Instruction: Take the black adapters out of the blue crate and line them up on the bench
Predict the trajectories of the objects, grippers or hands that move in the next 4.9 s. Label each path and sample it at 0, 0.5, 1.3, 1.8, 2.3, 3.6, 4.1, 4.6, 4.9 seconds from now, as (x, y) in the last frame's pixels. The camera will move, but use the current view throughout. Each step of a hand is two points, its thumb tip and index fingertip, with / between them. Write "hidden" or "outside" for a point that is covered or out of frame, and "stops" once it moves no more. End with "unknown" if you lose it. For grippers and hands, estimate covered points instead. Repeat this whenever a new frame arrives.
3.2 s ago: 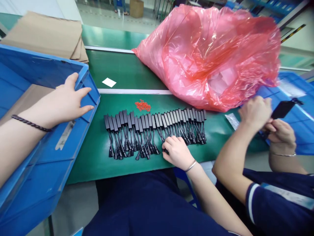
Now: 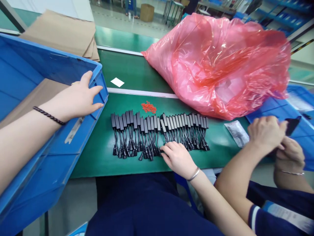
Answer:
left hand: (109, 105)/(102, 86) (103, 106)/(103, 87) (109, 106)/(101, 87) (108, 104)/(106, 88) (149, 139)/(149, 112) (138, 121)/(126, 112) (156, 118)/(154, 110) (154, 121)/(153, 112) (143, 108)/(143, 105)
right hand: (163, 154)/(161, 151) (155, 155)/(154, 155) (156, 157)/(155, 156) (158, 156)/(158, 150) (158, 136)/(159, 114) (197, 123)/(207, 116) (163, 113)/(160, 107) (149, 110)/(147, 102) (154, 114)/(152, 103)

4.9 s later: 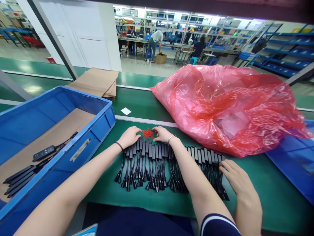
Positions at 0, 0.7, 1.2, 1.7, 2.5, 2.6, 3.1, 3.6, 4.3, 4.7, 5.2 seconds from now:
left hand: (141, 135)/(142, 133) (146, 135)/(146, 131) (142, 133)/(140, 131) (136, 158)/(131, 135) (136, 156)/(136, 136) (137, 157)/(138, 137) (142, 158)/(143, 138) (145, 157)/(147, 139) (146, 158)/(150, 143) (147, 187)/(147, 174) (147, 198)/(155, 176)
right hand: (153, 141)/(152, 130) (151, 136)/(150, 130) (148, 135)/(149, 127) (138, 160)/(138, 137) (137, 155)/(137, 138) (139, 153)/(139, 138) (148, 164)/(150, 144) (144, 160)/(149, 141) (149, 155)/(153, 139) (154, 187)/(156, 173) (153, 194)/(156, 176)

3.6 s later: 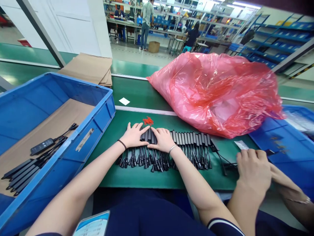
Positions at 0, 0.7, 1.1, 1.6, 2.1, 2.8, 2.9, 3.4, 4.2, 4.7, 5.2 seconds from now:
left hand: (148, 143)/(150, 127) (150, 144)/(152, 130) (153, 169)/(152, 158) (153, 178)/(160, 159) (161, 176)/(158, 162) (161, 174)/(160, 164) (160, 172)/(159, 164) (161, 169)/(161, 165) (158, 167)/(160, 165) (159, 164)/(161, 163) (160, 164)/(161, 159)
right hand: (148, 146)/(151, 129) (153, 141)/(155, 126) (160, 168)/(160, 156) (158, 175)/(159, 159) (165, 171)/(168, 157) (163, 170)/(168, 158) (164, 172)/(168, 159) (164, 169)/(163, 164) (162, 168)/(164, 165) (163, 166)/(164, 164) (164, 166)/(164, 165)

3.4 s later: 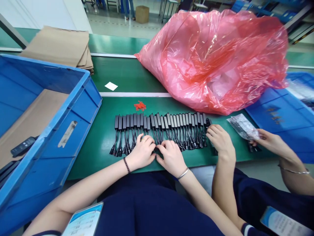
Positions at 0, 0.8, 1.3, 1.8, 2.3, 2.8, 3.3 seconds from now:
left hand: (155, 154)/(155, 149) (153, 152)/(155, 149) (154, 149)/(155, 148) (154, 149)/(155, 144) (135, 133)/(133, 114) (139, 130)/(136, 114) (137, 129)/(135, 114)
right hand: (159, 153)/(158, 148) (157, 152)/(159, 149) (157, 151)/(158, 148) (159, 150)/(158, 150) (147, 138)/(145, 112) (143, 132)/(143, 115) (148, 127)/(150, 109)

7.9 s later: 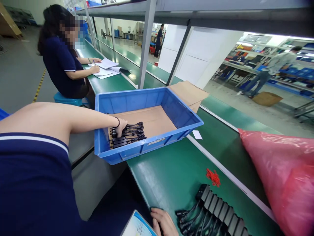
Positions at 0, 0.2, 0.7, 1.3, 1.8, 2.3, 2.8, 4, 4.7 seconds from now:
bunch of black adapters with cables: (124, 134) (124, 130) (175, 107) (218, 225) (243, 212) (221, 168) (228, 164) (219, 156) (223, 183)
left hand: (118, 138)/(124, 125) (122, 135)/(130, 123) (167, 108)/(183, 92) (217, 219)/outside (233, 198)/(270, 175) (246, 163)/(240, 143) (249, 149)/(252, 141) (249, 152)/(237, 132) (245, 168)/(252, 166)

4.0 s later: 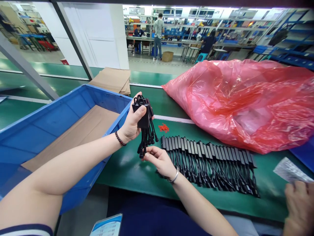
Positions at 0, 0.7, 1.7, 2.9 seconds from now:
bunch of black adapters with cables: (143, 119) (151, 137) (148, 134) (147, 149)
left hand: (145, 107)/(142, 95) (153, 117)/(160, 112) (161, 123)/(157, 119) (163, 136)/(150, 129)
right hand: (146, 154)/(143, 151) (147, 145)/(154, 117) (134, 160)/(151, 138) (141, 199)/(135, 191)

